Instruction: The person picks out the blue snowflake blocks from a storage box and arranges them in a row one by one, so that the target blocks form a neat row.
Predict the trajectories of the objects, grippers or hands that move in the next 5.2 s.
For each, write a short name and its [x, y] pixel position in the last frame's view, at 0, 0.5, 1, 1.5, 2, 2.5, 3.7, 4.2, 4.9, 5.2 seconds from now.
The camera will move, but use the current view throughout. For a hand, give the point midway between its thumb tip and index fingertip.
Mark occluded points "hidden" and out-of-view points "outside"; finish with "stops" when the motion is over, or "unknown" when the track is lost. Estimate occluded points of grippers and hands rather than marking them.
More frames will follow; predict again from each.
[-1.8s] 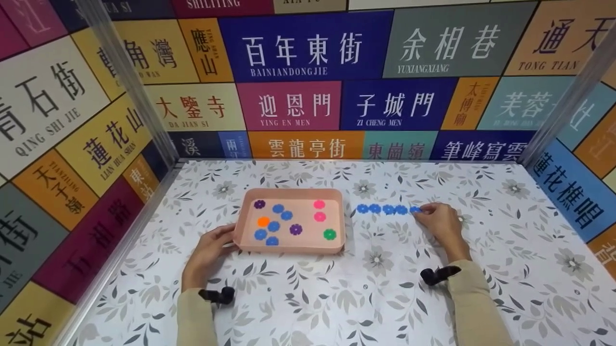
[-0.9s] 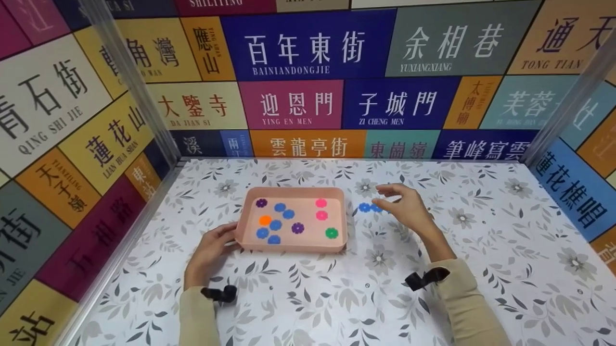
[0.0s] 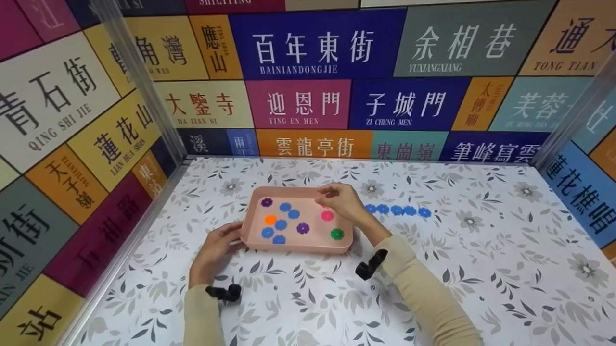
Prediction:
blue snowflake block: [294, 214] [294, 214] [294, 214] [293, 214] [292, 215] [292, 216] [306, 202] [343, 184] [397, 186] [422, 186]
right hand: [323, 192] [305, 200] [300, 206] [299, 210] [298, 211] [298, 213] [311, 200] [348, 181] [403, 181] [428, 182]

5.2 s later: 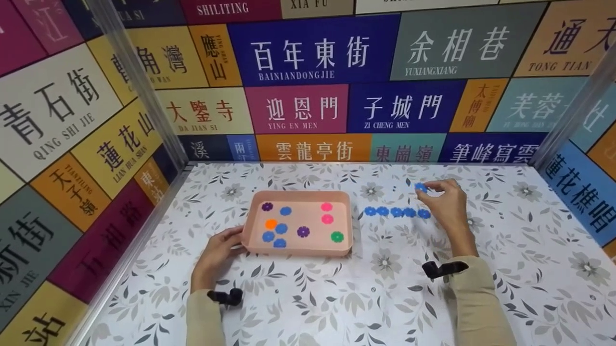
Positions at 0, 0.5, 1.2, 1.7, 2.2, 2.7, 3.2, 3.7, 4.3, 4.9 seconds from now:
blue snowflake block: [421, 187] [446, 202] [437, 213] stops
right hand: [426, 183] [451, 197] [444, 209] [437, 184] [394, 185] [359, 190] [325, 187] [304, 194] [294, 202] [291, 204]

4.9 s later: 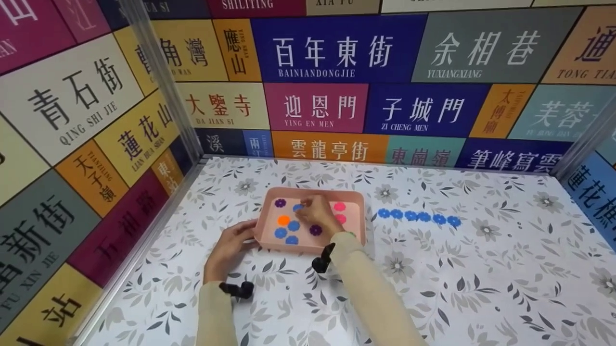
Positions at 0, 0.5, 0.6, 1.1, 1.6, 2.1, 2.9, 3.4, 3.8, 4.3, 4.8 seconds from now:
blue snowflake block: [297, 209] [298, 209] [298, 208] [298, 210] [299, 210] [305, 201] [342, 198] [382, 189] [417, 194] [456, 207] [468, 216]
right hand: [305, 202] [304, 203] [304, 204] [304, 206] [304, 208] [310, 199] [349, 195] [388, 187] [425, 189] [461, 202] [474, 213]

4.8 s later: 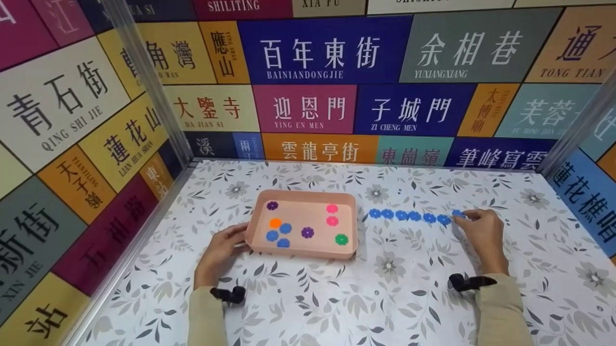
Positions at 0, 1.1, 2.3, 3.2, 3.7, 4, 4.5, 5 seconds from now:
right hand: [463, 211] [461, 203] [358, 199] [296, 219] [289, 224] [290, 226] [293, 228] [297, 219]

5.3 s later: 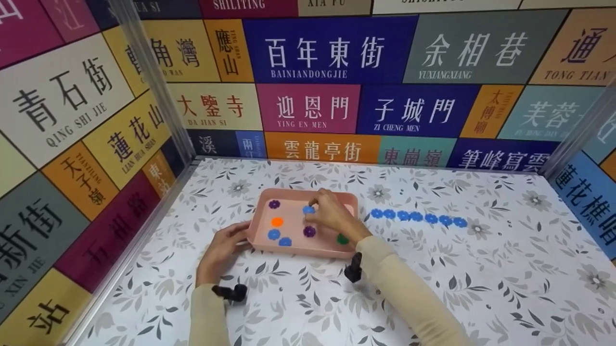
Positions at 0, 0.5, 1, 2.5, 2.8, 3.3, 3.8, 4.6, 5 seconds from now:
blue snowflake block: [308, 210] [342, 192] [374, 192] [472, 217] [475, 222] hidden hidden [475, 223] [475, 223]
right hand: [312, 208] [347, 190] [379, 189] [475, 213] [478, 219] [478, 211] [433, 185] [342, 193] [310, 207]

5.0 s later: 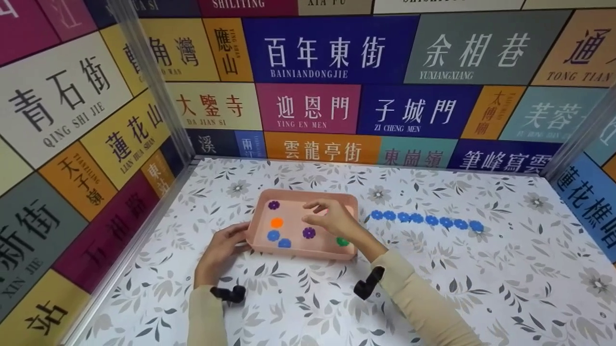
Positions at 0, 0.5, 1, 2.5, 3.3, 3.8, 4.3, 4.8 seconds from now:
blue snowflake block: [273, 235] [273, 235] [273, 235] [273, 236] [284, 229] [316, 205] [366, 197] [412, 193]
right hand: [309, 208] [284, 220] [278, 224] [277, 233] [289, 226] [322, 203] [372, 194] [418, 191]

